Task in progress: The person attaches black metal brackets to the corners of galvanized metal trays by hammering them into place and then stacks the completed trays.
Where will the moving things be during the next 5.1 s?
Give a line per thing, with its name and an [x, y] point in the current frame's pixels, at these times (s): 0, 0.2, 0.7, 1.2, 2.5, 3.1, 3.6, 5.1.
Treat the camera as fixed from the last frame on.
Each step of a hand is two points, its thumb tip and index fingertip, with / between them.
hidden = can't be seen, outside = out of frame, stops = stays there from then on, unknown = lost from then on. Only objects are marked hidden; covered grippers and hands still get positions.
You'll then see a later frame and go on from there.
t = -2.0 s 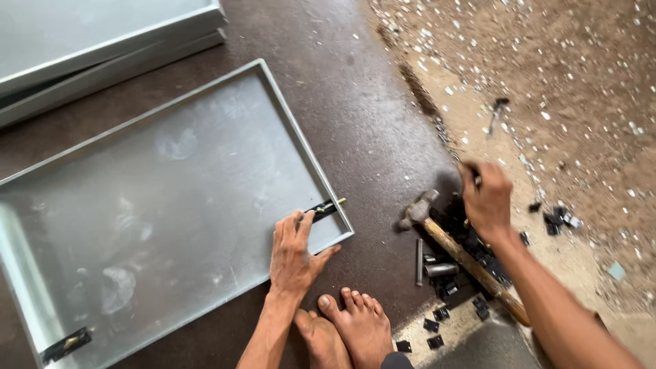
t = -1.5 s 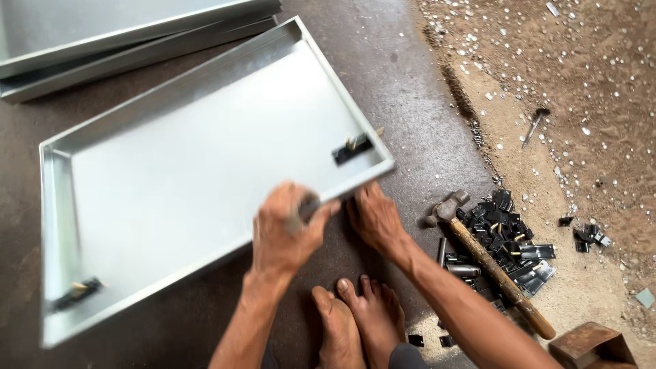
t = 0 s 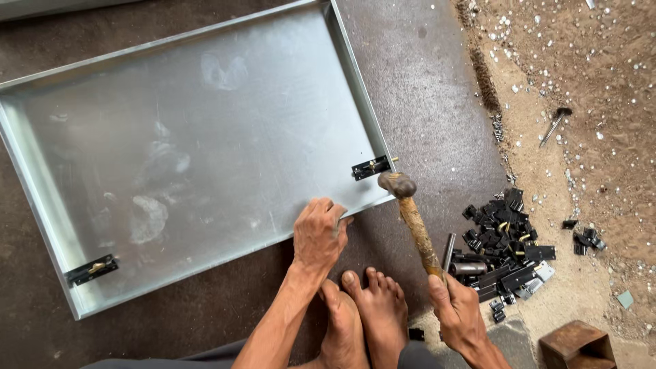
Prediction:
galvanized metal tray: [195, 154] [197, 151] [202, 167] [202, 167] [202, 167] [229, 191] hidden hidden
wooden-handled ball-peen hammer: [421, 241] [426, 232] [438, 230] [489, 214] [452, 216] hidden hidden hidden
black bracket with brass bolt: [371, 168] [371, 168] [371, 168] [371, 168] [371, 168] [93, 239] hidden hidden
left hand: [346, 217]/[341, 211] [349, 217]/[343, 211] [353, 200]/[346, 200] [359, 169]/[343, 166] [362, 169]/[349, 164] [211, 292]/[230, 273] unknown
right hand: [433, 276]/[432, 296] [438, 271]/[436, 291] [449, 276]/[443, 293] [470, 266]/[455, 280] [460, 246]/[472, 239] [299, 193]/[301, 173] outside [163, 8]/outside

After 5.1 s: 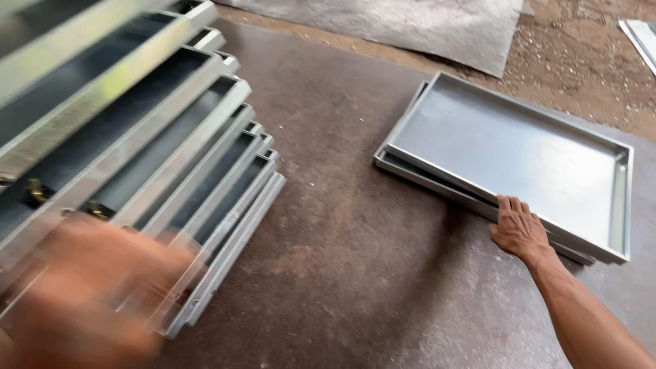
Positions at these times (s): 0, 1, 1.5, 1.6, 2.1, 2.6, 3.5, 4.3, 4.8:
galvanized metal tray: [507, 164] [456, 326] [472, 346] stops
left hand: [79, 201]/[64, 209] outside outside outside outside outside/[555, 363] [571, 364]/[575, 354] outside outside/[578, 368]
right hand: [490, 226]/[501, 195] outside outside outside outside outside outside outside outside

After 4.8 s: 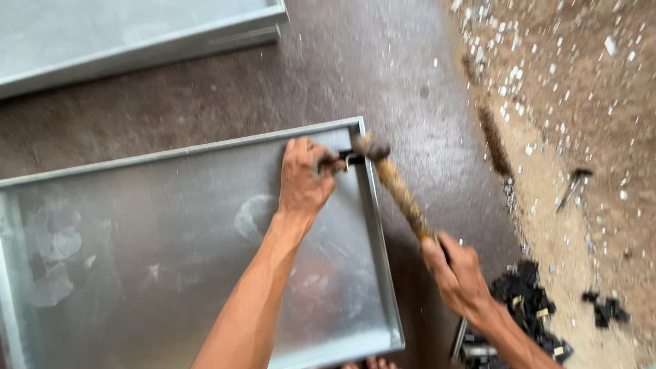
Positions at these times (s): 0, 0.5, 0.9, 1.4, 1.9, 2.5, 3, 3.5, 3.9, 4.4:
wooden-handled ball-peen hammer: [410, 210] [393, 197] [506, 218] [489, 239] [461, 233] [502, 193] [510, 222] [502, 240] [495, 235] [496, 265]
black bracket with brass bolt: [347, 159] [345, 163] [377, 172] stops
slim steel punch rod: [459, 340] [459, 340] [427, 275] [369, 159] [355, 145] [357, 133] [382, 175] [499, 173] stops
thick steel cylindrical punch: [480, 351] [480, 351] [480, 351] [480, 351] [480, 351] [480, 351] [480, 351] [467, 317] [456, 289] [442, 253]
left hand: [340, 162]/[333, 158] [337, 161]/[330, 158] [438, 310]/[443, 291] [386, 186]/[380, 153] [351, 147]/[355, 129] [343, 152]/[356, 147] [415, 233]/[418, 217] [475, 343]/[464, 318] [473, 332]/[488, 306] [439, 266]/[454, 257]
right hand: [428, 244]/[429, 260] [412, 225]/[419, 247] [518, 261]/[503, 286] [502, 282]/[491, 307] [483, 278]/[479, 308] [494, 257]/[483, 263] [534, 265]/[529, 296] [528, 289]/[520, 310] [521, 280]/[516, 311] [524, 308]/[525, 336]

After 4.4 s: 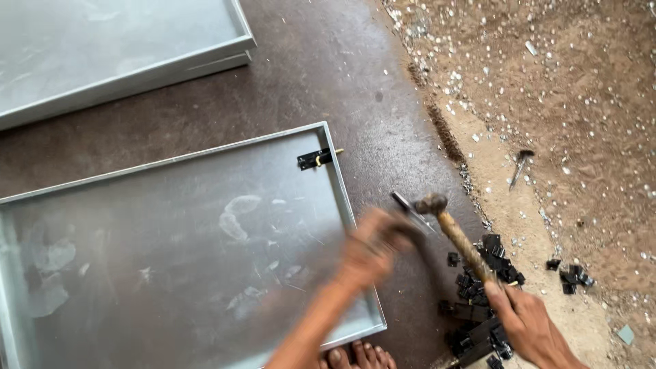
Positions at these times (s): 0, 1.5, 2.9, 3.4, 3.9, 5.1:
galvanized metal tray: [184, 266] [184, 266] [184, 266] [160, 213] [213, 269] [201, 269]
wooden-handled ball-peen hammer: [466, 251] [430, 242] [446, 258] [446, 258] [444, 249] [403, 222]
black bracket with brass bolt: [316, 159] [316, 159] [316, 159] [312, 134] [324, 150] [324, 150]
thick steel cylindrical punch: [405, 234] [328, 149] hidden [487, 225] stops
left hand: [401, 244]/[412, 233] [324, 147]/[323, 136] [270, 359]/[252, 346] [134, 295]/[106, 302] [281, 367]/outside [317, 158]/[289, 140]
right hand: [492, 284]/[500, 313] [442, 269]/[447, 272] [474, 230]/[470, 222] [347, 214]/[346, 200] [448, 277]/[458, 252] [407, 249]/[413, 272]

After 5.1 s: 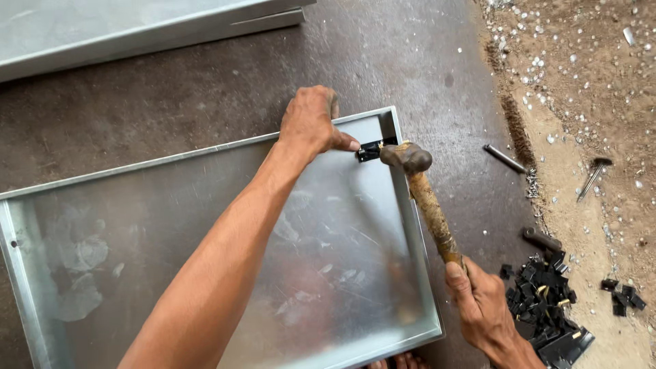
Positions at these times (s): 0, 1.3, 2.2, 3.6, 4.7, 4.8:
wooden-handled ball-peen hammer: [437, 225] [455, 225] [506, 211] [503, 240] [477, 190] [568, 213]
left hand: [355, 150]/[325, 126] [352, 143]/[326, 115] [353, 150]/[327, 109] [359, 139]/[364, 127] [352, 137]/[323, 104] [353, 140]/[325, 98]
right hand: [452, 269]/[452, 290] [471, 271]/[460, 282] [487, 274]/[464, 282] [510, 290]/[486, 304] [483, 259]/[459, 274] [499, 277]/[466, 271]

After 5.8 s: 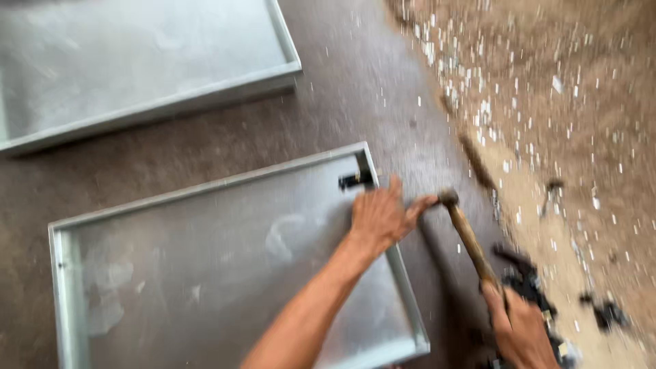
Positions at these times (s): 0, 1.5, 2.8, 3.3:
galvanized metal tray: [231, 287] outside [199, 252] [199, 252]
wooden-handled ball-peen hammer: [473, 248] hidden [461, 265] [461, 265]
black bracket with brass bolt: hidden hidden [515, 258] [384, 268]
left hand: [423, 201]/[386, 190] outside [441, 321]/[438, 313] [369, 281]/[363, 266]
right hand: [490, 287]/[495, 301] [297, 342]/[307, 323] [507, 258]/[522, 258] [486, 218]/[482, 210]

